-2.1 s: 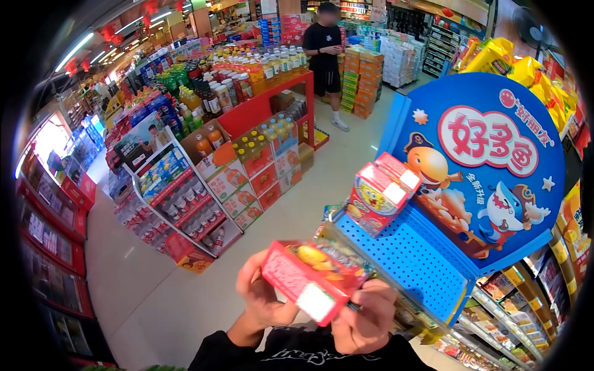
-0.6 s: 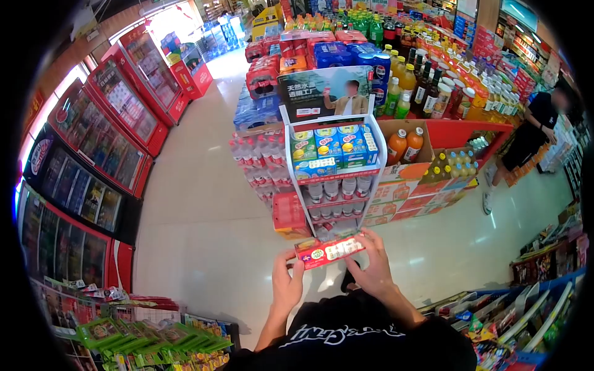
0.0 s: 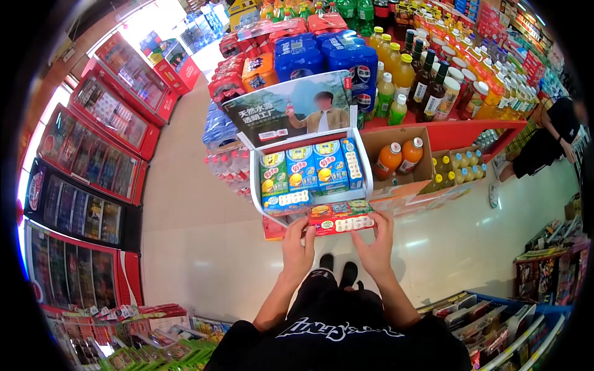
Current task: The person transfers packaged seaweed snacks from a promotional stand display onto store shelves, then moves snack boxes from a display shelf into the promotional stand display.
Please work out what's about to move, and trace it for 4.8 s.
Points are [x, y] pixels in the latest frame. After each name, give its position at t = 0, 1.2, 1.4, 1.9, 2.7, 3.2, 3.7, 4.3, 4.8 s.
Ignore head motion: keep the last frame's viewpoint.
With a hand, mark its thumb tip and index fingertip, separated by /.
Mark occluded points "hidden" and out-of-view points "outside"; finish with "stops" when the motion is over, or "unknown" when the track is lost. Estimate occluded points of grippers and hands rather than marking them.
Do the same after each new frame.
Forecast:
red SpongeBob snack box: [341, 219] [339, 195] stops
left hand: [313, 229]/[306, 218] [313, 190]/[313, 186] [314, 190]/[313, 185] [313, 219]/[315, 206] outside outside unknown
right hand: [355, 233]/[370, 213] [346, 196]/[352, 184] [346, 197]/[353, 182] [353, 257]/[366, 244] outside outside unknown

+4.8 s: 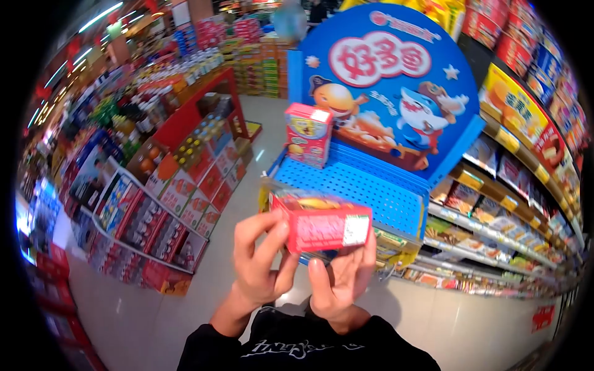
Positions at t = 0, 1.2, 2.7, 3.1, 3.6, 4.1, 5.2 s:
red SpongeBob snack box: [323, 224] [126, 295] [110, 212] [109, 217] [110, 218] [102, 216] [103, 216]
left hand: [293, 246]/[283, 221] [114, 309]/[85, 299] [96, 213]/[93, 215] [98, 217]/[91, 217] [105, 224]/[96, 217] [103, 225]/[92, 216] [185, 292]/[188, 259]
right hand: [313, 265]/[369, 222] [110, 312]/[107, 284] [103, 209]/[105, 202] [102, 213]/[106, 209] [100, 214]/[104, 210] [117, 212]/[122, 205] [208, 302]/[224, 299]

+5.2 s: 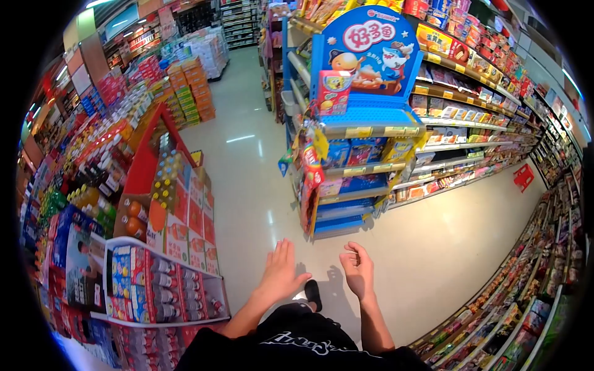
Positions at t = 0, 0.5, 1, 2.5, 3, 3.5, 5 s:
red SpongeBob snack box: [333, 94] [333, 94] [333, 94] [161, 284] [131, 281] [117, 286] [119, 286]
left hand: [308, 277]/[289, 242] [333, 179]/[305, 155] [342, 104]/[313, 91] [166, 294]/[154, 306] [140, 285]/[123, 296] [125, 291]/[112, 291] [220, 342]/[213, 331]
right hand: [341, 257]/[349, 244] [368, 174]/[376, 162] [351, 100]/[362, 86] [180, 283]/[174, 275] [140, 275]/[141, 272] [122, 280]/[126, 277] [213, 340]/[211, 328]

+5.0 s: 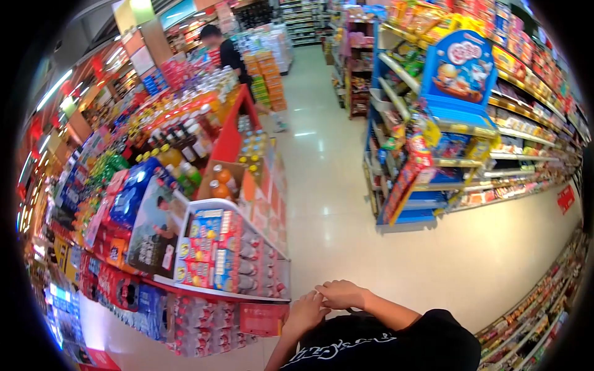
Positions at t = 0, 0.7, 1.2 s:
left hand: [329, 308]/[320, 298] [431, 308]/[424, 307] [470, 233]/[458, 230]
right hand: [323, 305]/[321, 293] [436, 297]/[438, 289] [475, 249]/[477, 241]

